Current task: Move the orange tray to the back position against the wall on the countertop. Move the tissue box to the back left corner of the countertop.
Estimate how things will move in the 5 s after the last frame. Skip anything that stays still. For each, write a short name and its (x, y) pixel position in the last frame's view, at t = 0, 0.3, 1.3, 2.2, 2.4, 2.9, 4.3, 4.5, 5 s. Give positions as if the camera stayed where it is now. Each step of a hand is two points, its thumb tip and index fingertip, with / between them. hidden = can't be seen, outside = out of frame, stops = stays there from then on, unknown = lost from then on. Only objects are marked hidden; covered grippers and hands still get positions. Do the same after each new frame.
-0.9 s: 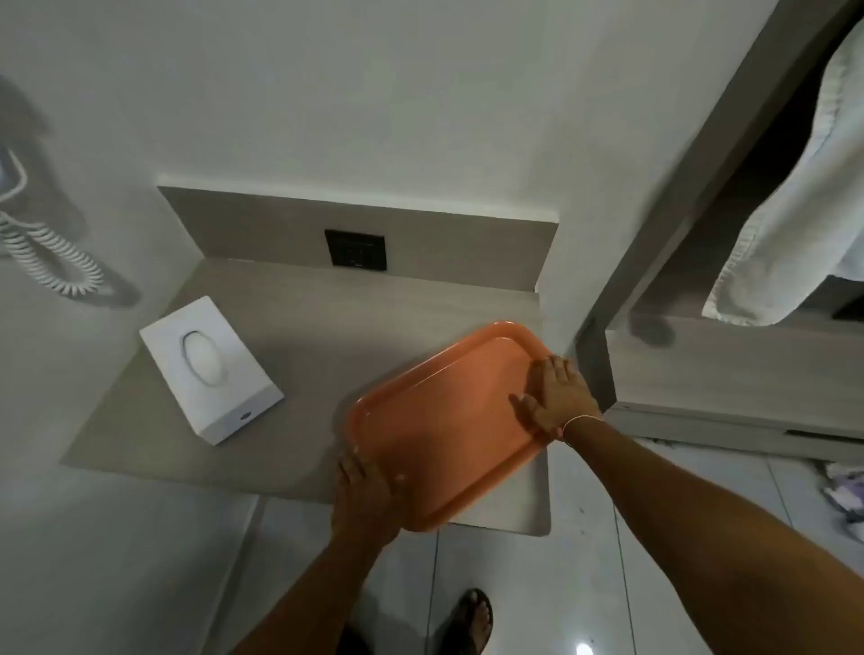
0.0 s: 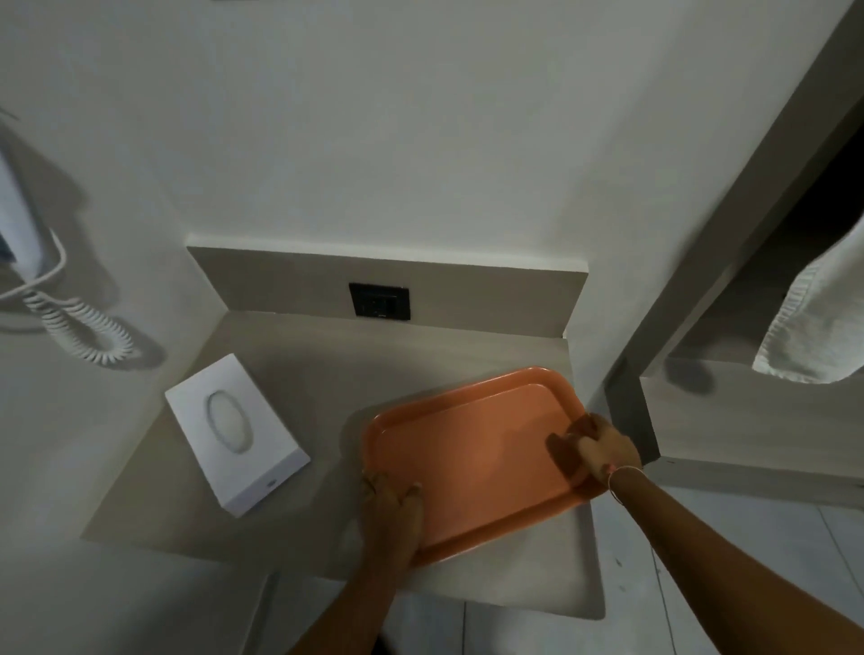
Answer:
orange plastic tray: (482, 462) (445, 408) (414, 382) (423, 367) stops
white tissue box: (234, 429) (234, 429) (234, 429) (234, 429) (234, 429) (239, 419) (230, 353) (223, 347) (222, 349)
left hand: (416, 489)/(382, 474) (361, 396)/(338, 381) (372, 441)/(356, 395) (368, 429)/(358, 389) (294, 409)/(280, 376) (208, 435)/(178, 417) (189, 356)/(192, 331) (181, 387)/(168, 362) (186, 445)/(180, 443)
right hand: (568, 439)/(574, 435) (528, 419)/(529, 408) (427, 443)/(450, 401) (430, 435)/(451, 395) (365, 416)/(378, 371) (245, 402)/(242, 366) (224, 360)/(249, 326) (229, 374)/(240, 338) (237, 421)/(215, 385)

